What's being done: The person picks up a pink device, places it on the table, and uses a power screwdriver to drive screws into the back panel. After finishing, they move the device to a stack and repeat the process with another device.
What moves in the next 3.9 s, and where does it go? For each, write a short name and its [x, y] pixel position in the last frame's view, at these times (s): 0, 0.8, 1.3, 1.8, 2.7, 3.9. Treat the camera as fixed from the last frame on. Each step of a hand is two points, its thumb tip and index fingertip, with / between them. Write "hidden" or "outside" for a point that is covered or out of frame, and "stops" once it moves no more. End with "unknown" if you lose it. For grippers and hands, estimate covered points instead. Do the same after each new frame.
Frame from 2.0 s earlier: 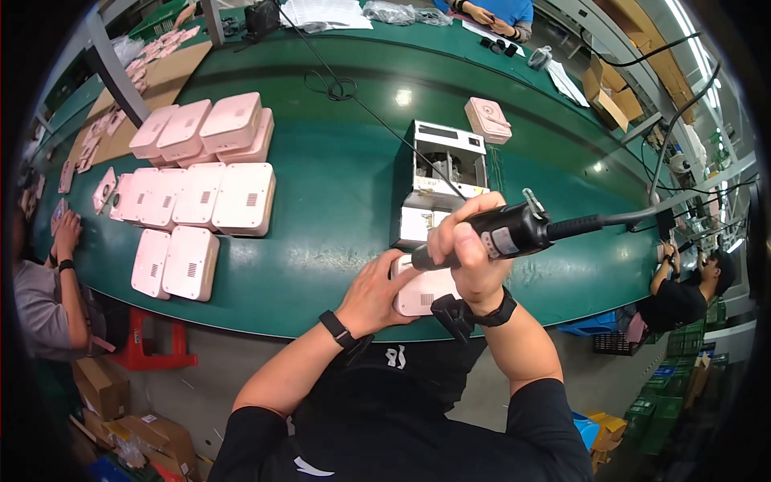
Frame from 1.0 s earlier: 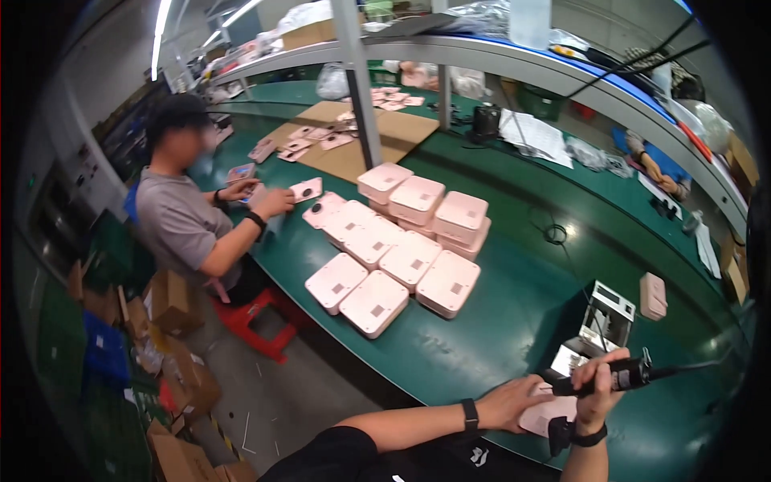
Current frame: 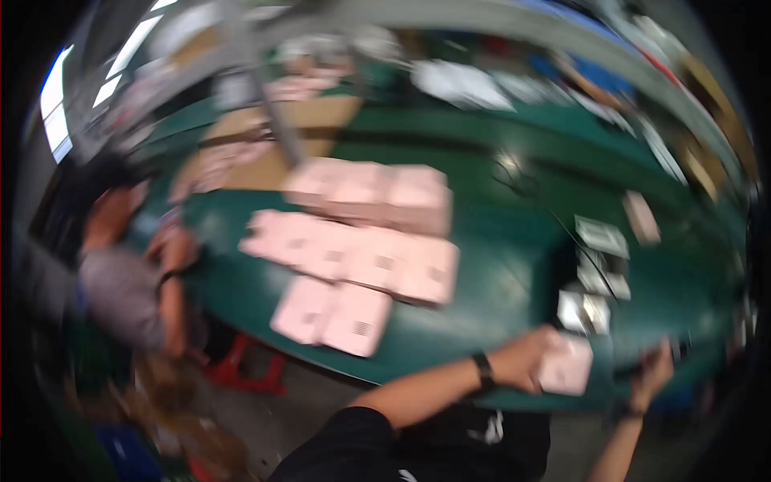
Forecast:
black power screwdriver: [654, 360] outside [687, 365] [643, 284] [635, 342] [645, 318]
pink device: [564, 364] [559, 351] [548, 353] [544, 349] [542, 344] [543, 342]
left hand: [535, 386]/[566, 342] [521, 385]/[548, 342] [517, 380]/[543, 340] [517, 376]/[536, 334] stops
right hand: [663, 334]/[656, 346] [645, 469]/[645, 470] [716, 344]/[705, 342] [643, 265]/[639, 267] [628, 329]/[629, 325] [648, 303]/[640, 294]

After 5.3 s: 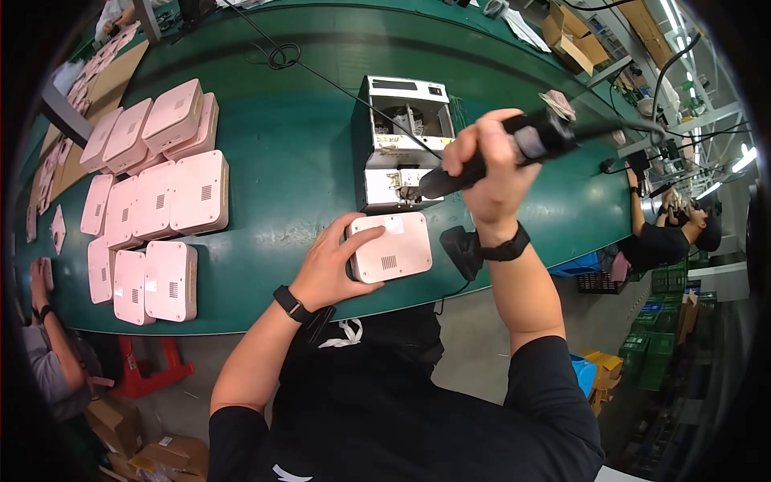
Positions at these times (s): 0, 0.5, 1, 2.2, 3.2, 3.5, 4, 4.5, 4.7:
black power screwdriver: [496, 154] [455, 266] [424, 287] [508, 246] [542, 180] [492, 151] [495, 144] [497, 190] [489, 194]
pink device: [389, 247] [375, 242] [377, 245] [333, 39] stops
pink device: [171, 281] [171, 281] [171, 281] [171, 281] [375, 262] [381, 256] stops
left hand: [375, 283]/[381, 230] [377, 278]/[384, 228] [384, 277]/[390, 233] [270, 143]/[275, 133] [353, 300]/[363, 250] [365, 295]/[370, 237] [368, 288]/[374, 234] [366, 287]/[373, 235] unknown
right hand: [495, 125]/[489, 116] [466, 279]/[458, 234] [409, 313]/[422, 262] [512, 226]/[511, 222] [531, 148]/[526, 145] [474, 131]/[473, 128] [477, 128]/[478, 121] [482, 174]/[484, 163] [469, 178]/[472, 171]

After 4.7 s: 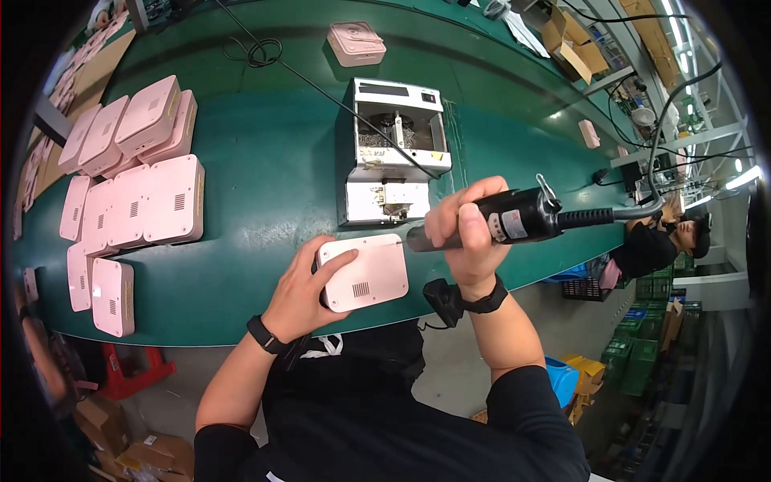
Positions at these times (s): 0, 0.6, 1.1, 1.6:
black power screwdriver: [485, 223] [505, 189] [477, 201] [467, 195]
right hand: [465, 205]/[468, 195] [485, 161]/[487, 153] [461, 180]/[463, 173] [452, 172]/[453, 170]

